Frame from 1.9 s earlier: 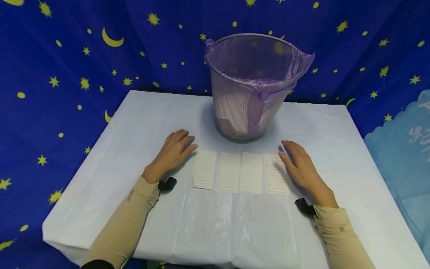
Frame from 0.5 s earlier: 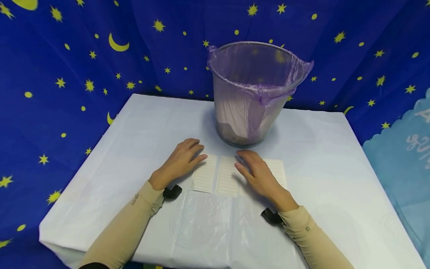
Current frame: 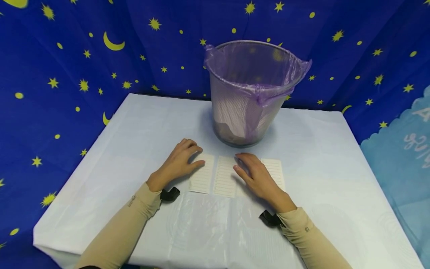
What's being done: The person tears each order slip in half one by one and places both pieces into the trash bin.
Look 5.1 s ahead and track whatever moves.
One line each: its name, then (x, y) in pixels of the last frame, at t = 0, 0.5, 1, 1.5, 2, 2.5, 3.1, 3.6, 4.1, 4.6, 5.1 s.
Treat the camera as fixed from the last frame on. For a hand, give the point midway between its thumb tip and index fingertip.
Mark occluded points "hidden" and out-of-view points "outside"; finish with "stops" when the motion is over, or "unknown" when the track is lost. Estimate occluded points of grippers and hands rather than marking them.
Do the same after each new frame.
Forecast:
white lined order slip: (202, 175) (202, 175) (202, 175) (202, 173) (201, 169) (201, 149) (208, 146) (208, 144) (222, 156) (230, 168) (229, 178)
left hand: (201, 157) (203, 161) (202, 158) (203, 160) (199, 154) (189, 143) (192, 143) (193, 143) (207, 154) (215, 166) (220, 170)

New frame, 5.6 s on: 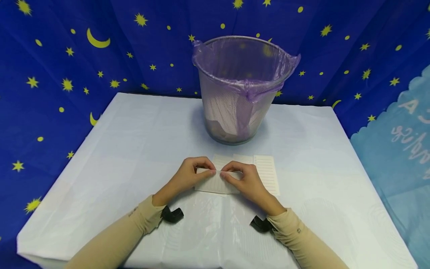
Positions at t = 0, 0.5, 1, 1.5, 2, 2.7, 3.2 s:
white lined order slip: (218, 182) (220, 185) (225, 180) (233, 168) (237, 153) (242, 115) (255, 83)
left hand: (214, 172) (218, 174) (224, 169) (231, 156) (236, 140) (243, 99) (257, 63)
right hand: (219, 174) (220, 176) (225, 171) (232, 157) (239, 141) (247, 100) (259, 64)

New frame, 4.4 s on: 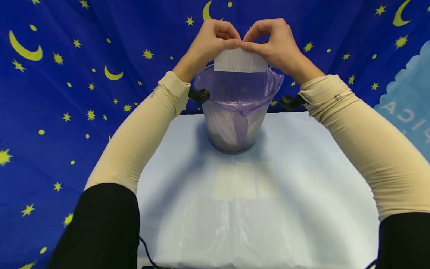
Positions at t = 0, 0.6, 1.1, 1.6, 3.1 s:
white lined order slip: (241, 60) (240, 59) (239, 62) (239, 62) (219, 86)
left hand: (239, 41) (237, 43) (234, 50) (234, 55) (218, 58)
right hand: (241, 43) (240, 42) (240, 47) (243, 50) (259, 56)

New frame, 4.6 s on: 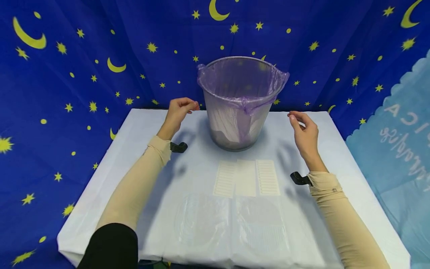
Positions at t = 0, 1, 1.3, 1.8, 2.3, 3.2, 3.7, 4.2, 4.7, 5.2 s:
left hand: (196, 103) (203, 139) (202, 143) (203, 146) stops
right hand: (289, 113) (279, 139) (277, 141) (272, 146) (272, 146) stops

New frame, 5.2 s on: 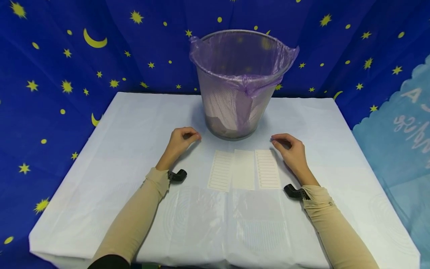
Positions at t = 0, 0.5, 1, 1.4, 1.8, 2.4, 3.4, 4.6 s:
white lined order slip: (220, 170) (220, 170) (220, 170) (220, 170) (220, 170) (220, 170) (208, 141) (236, 153)
left hand: (198, 136) (198, 136) (200, 138) (208, 144) (217, 154) (220, 158) (197, 136) (224, 152)
right hand: (271, 139) (271, 139) (271, 139) (265, 142) (258, 145) (258, 146) (258, 146) (250, 154)

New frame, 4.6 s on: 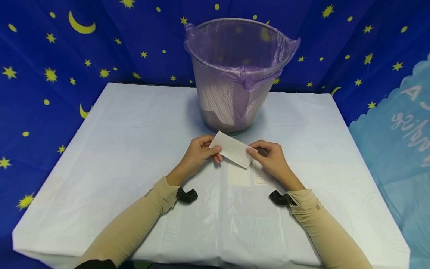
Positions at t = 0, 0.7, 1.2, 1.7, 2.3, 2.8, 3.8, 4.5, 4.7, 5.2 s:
white lined order slip: (232, 149) (234, 155) (228, 166) (231, 172) (231, 171) (232, 160) (240, 126) (248, 82) (250, 66) (256, 26)
left hand: (219, 148) (224, 153) (225, 156) (230, 162) (230, 160) (232, 149) (241, 112) (250, 61) (253, 42) outside
right hand: (246, 150) (246, 150) (236, 160) (232, 163) (232, 161) (234, 150) (244, 114) (253, 62) (256, 43) outside

